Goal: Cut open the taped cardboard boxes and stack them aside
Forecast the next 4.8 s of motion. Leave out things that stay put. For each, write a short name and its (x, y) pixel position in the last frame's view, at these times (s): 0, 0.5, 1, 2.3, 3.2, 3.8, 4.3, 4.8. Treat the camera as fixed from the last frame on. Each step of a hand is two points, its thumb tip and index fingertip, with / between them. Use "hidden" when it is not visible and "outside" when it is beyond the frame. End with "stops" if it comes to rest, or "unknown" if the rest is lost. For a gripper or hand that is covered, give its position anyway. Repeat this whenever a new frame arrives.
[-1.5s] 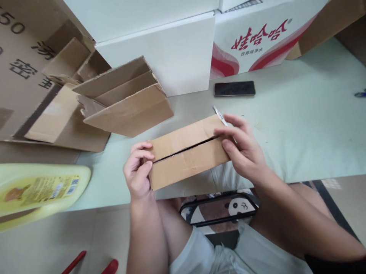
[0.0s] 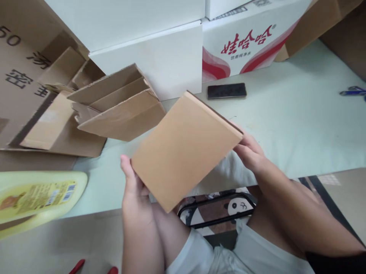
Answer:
small taped brown cardboard box: (186, 150) (194, 150) (192, 146) (186, 141) (186, 141) stops
black smartphone: (227, 91) (227, 91) (227, 91) (227, 91) (227, 91) (226, 87) (226, 86) (235, 87)
left hand: (121, 154)/(153, 148) (163, 150)/(162, 155) (146, 149)/(148, 142) (157, 155)/(153, 145) stops
right hand: (231, 145)/(215, 125) (238, 135)/(232, 112) (233, 137)/(222, 114) (230, 125)/(226, 118) (226, 114)/(229, 102) (225, 111)/(229, 98) (227, 111)/(229, 98) (214, 123)/(214, 116)

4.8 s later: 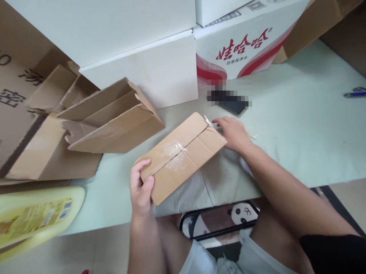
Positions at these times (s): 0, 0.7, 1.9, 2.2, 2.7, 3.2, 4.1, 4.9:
small taped brown cardboard box: (181, 157) (182, 157) (190, 160) (191, 160) (195, 158) (201, 157) stops
white utility knife: (210, 123) (233, 108) (230, 143) (230, 142) (244, 132) (312, 107) (236, 112) (243, 114)
left hand: (150, 175)/(148, 163) (152, 176)/(150, 163) (165, 176)/(164, 162) (167, 177)/(166, 162) stops
right hand: (213, 132)/(212, 124) (235, 111)/(225, 99) (199, 156)/(208, 160) (204, 153)/(212, 160) (216, 143)/(225, 152) (265, 103)/(275, 119) (230, 129)/(224, 123) (228, 123)/(236, 113)

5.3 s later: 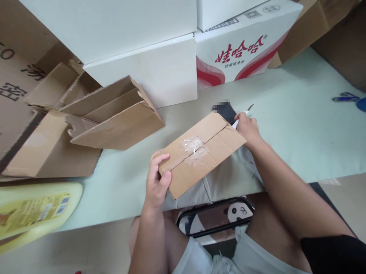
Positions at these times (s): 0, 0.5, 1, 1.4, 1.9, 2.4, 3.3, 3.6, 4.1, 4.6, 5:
white utility knife: (242, 118) (239, 118) (243, 115) (244, 114) (241, 114) (240, 114) (239, 113) (239, 112) (239, 113) (238, 107) (241, 110)
right hand: (222, 127)/(233, 121) (222, 125)/(232, 120) (222, 124)/(234, 117) (224, 124)/(235, 114) (221, 125)/(232, 115) (224, 124)/(231, 115) (224, 124)/(230, 117) (222, 126)/(230, 117) (224, 119)/(230, 115) (226, 123)/(227, 113) (229, 123)/(229, 118)

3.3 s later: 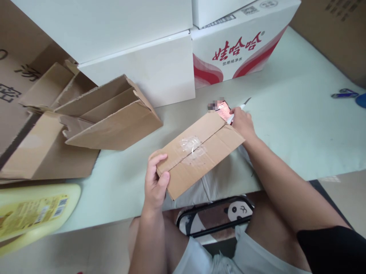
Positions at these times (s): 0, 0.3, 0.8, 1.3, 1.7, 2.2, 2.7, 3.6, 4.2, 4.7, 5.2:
white utility knife: (237, 112) (237, 111) (237, 112) (236, 106) (239, 108) (241, 108) (277, 110) (239, 137) (244, 148) (252, 144) (248, 146)
black smartphone: (223, 110) (222, 110) (220, 108) (219, 106) (221, 105) (224, 96) stops
right hand: (222, 123)/(228, 116) (221, 125)/(228, 116) (222, 118)/(229, 114) (224, 122)/(225, 112) (227, 122)/(227, 117) (227, 111)/(236, 110) (287, 84)/(256, 112) (208, 142)/(211, 143) (218, 155)/(215, 152) (222, 150)/(228, 151) (221, 152)/(223, 150)

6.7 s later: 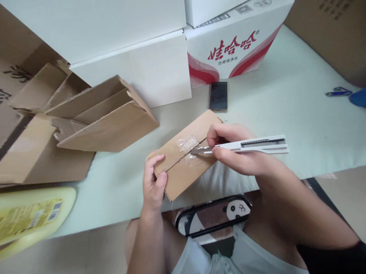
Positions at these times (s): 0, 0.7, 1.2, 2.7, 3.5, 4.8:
white utility knife: (241, 146) (242, 146) (241, 147) (242, 148) (242, 148) (251, 138)
right hand: (214, 152)/(217, 151) (214, 151)/(217, 151) (213, 152)/(218, 151) (213, 151)/(218, 151) (213, 151)/(218, 151) (222, 128)/(211, 126)

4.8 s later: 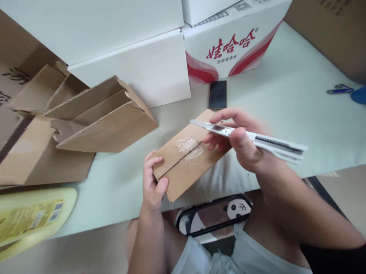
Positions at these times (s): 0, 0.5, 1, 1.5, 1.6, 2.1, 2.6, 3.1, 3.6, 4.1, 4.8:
white utility knife: (249, 139) (231, 140) (240, 141) (258, 151) (255, 155) (235, 159) (243, 147) (258, 140) (282, 107) hidden hidden
left hand: (166, 177)/(161, 159) (150, 171)/(160, 160) (155, 173)/(161, 159) (164, 172)/(162, 159) (164, 173)/(162, 159) (164, 172)/(163, 159) (165, 172)/(164, 159) (164, 172)/(163, 159) (164, 174)/(160, 158) (162, 171)/(155, 156) (134, 182)/(148, 163)
right hand: (219, 128)/(209, 126) (206, 130)/(207, 124) (210, 132)/(211, 119) (214, 144)/(211, 143) (214, 155)/(214, 152) (210, 164)/(205, 161) (214, 158)/(217, 157) (222, 141)/(231, 142) (245, 106)/(254, 99) (217, 120)/(217, 128) (217, 150)/(220, 134)

